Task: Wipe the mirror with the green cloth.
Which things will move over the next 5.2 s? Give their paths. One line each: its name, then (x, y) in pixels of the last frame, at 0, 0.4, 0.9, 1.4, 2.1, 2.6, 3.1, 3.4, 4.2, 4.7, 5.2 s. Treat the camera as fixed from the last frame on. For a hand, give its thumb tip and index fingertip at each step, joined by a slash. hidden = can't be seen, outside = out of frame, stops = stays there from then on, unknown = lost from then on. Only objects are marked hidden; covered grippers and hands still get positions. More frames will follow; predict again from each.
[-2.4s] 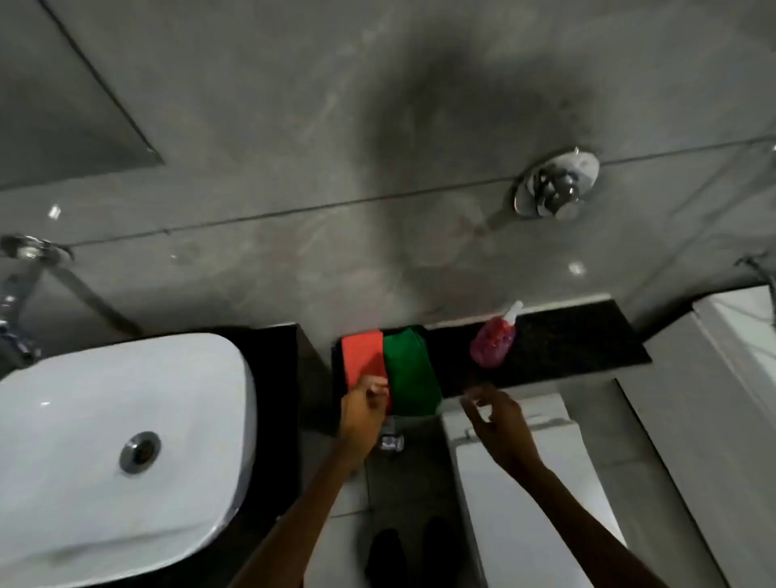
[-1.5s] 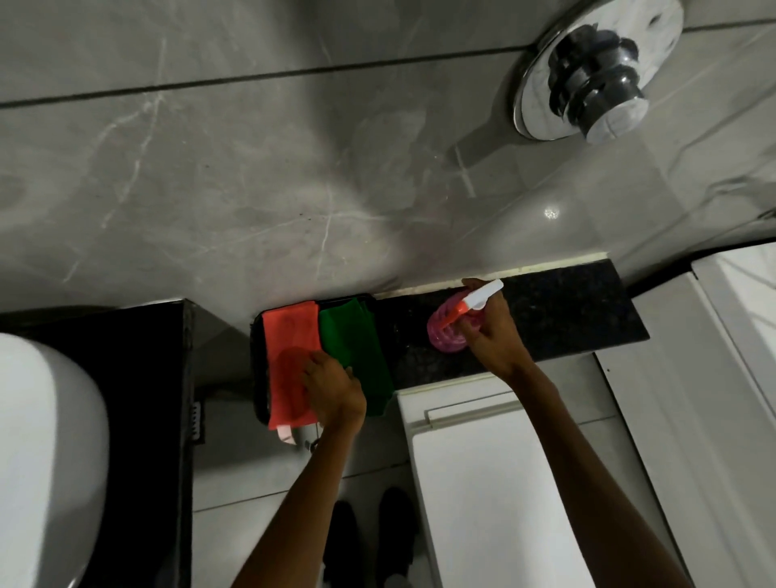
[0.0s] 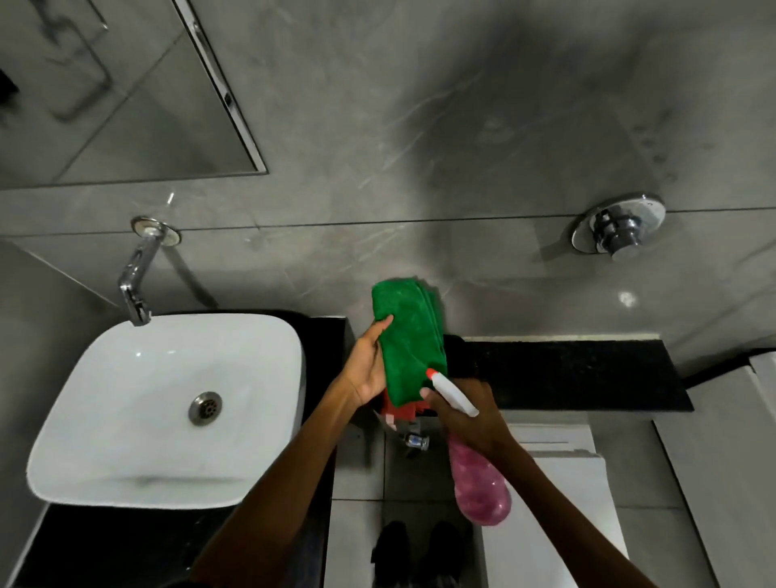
green cloth: (410, 337) (409, 335) (415, 351) (370, 345) outside outside outside outside outside outside outside
pink spray bottle: (473, 467) (471, 454) (504, 357) stops
left hand: (393, 322)/(414, 324) (394, 320)/(410, 323) (398, 332)/(416, 333) (340, 309)/(372, 314) outside outside outside outside outside outside outside
right hand: (423, 392)/(439, 408) (426, 386)/(437, 401) (502, 345)/(515, 326) (401, 330)/(392, 320) unknown

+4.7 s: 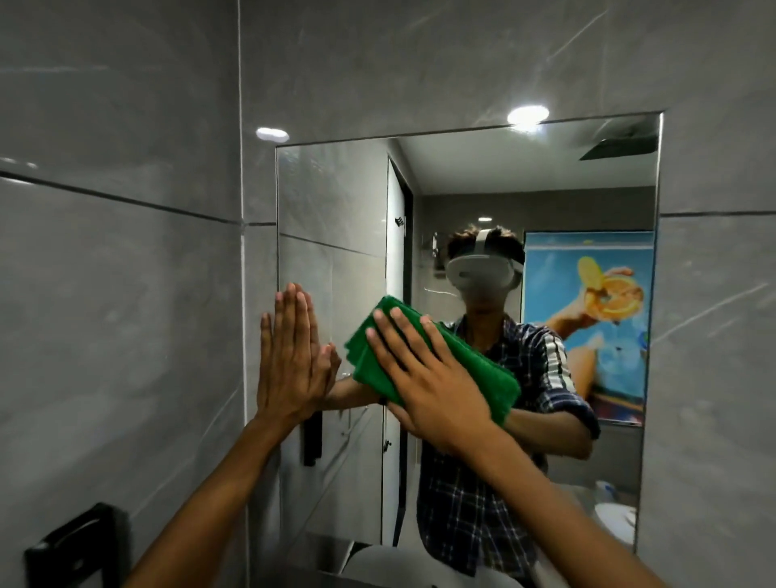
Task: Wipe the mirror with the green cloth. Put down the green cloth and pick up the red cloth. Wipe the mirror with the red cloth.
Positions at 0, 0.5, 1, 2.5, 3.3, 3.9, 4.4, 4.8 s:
green cloth: (433, 364) (419, 249) (482, 422) outside outside hidden hidden hidden
red cloth: hidden hidden hidden outside outside (635, 488) (540, 316) (531, 301)
left hand: (324, 344)/(300, 298) (326, 340)/(299, 295) (418, 468)/(413, 420) outside outside (570, 446)/(551, 406) (500, 311)/(470, 280) (495, 302)/(456, 298)
right hand: (386, 396)/(376, 327) (375, 246)/(392, 182) (493, 433)/(477, 384) outside outside (617, 442)/(625, 391) (547, 341)/(548, 342) (505, 327)/(512, 308)

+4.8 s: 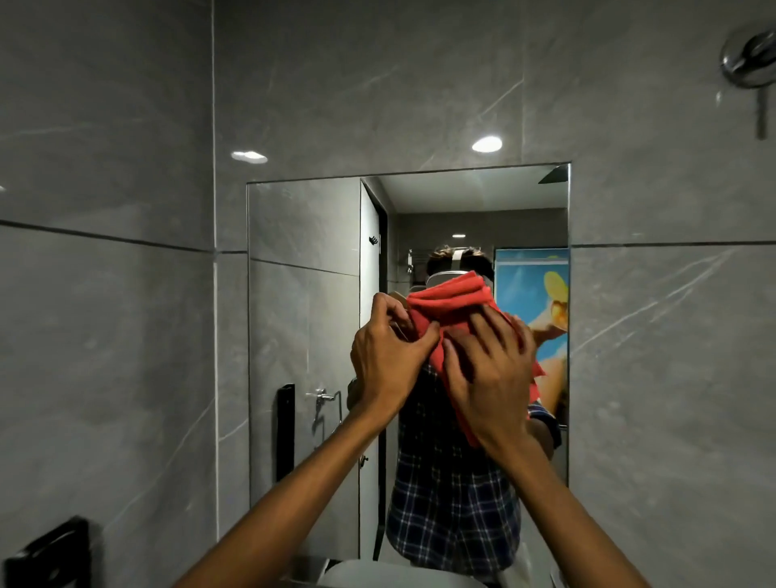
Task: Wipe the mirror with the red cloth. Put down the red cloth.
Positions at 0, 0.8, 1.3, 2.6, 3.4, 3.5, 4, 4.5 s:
red cloth: (461, 321) (440, 372) (425, 384) (337, 268) (392, 458) (439, 562) outside outside
left hand: (440, 320)/(405, 318) (287, 339)/(257, 298) (295, 300)/(265, 256) (284, 340)/(263, 288) (369, 479)/(341, 434) unknown
right hand: (449, 342)/(455, 326) (411, 388)/(426, 336) (402, 406)/(407, 353) (312, 281)/(315, 225) (389, 485)/(385, 427) unknown

